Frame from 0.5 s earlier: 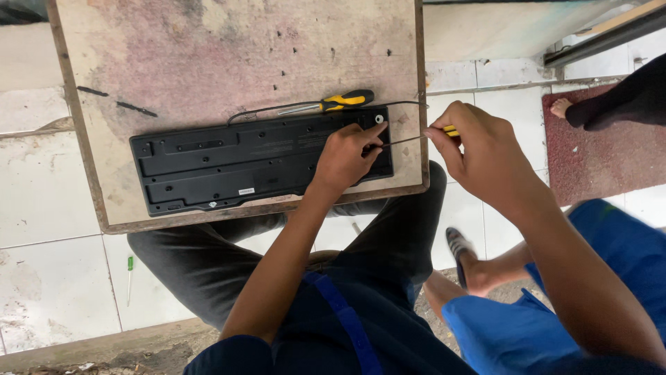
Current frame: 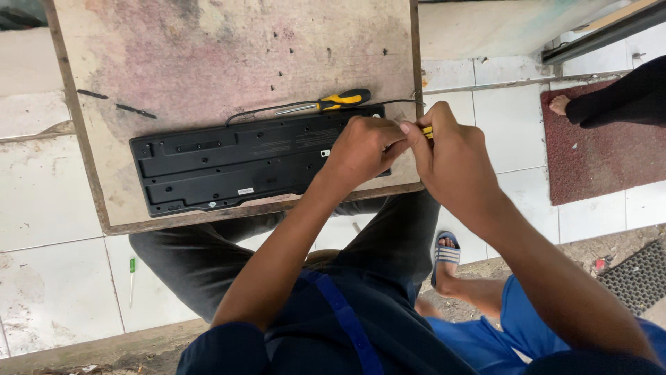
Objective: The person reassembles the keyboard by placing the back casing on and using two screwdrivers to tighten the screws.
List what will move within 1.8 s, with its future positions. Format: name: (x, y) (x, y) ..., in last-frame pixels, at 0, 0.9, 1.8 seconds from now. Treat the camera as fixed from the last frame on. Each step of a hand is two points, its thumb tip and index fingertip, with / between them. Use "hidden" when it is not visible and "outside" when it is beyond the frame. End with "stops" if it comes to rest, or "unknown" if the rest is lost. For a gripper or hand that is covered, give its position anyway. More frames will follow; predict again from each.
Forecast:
right hand: (410, 125)/(425, 131) (414, 131)/(423, 126) (409, 144)/(400, 129)

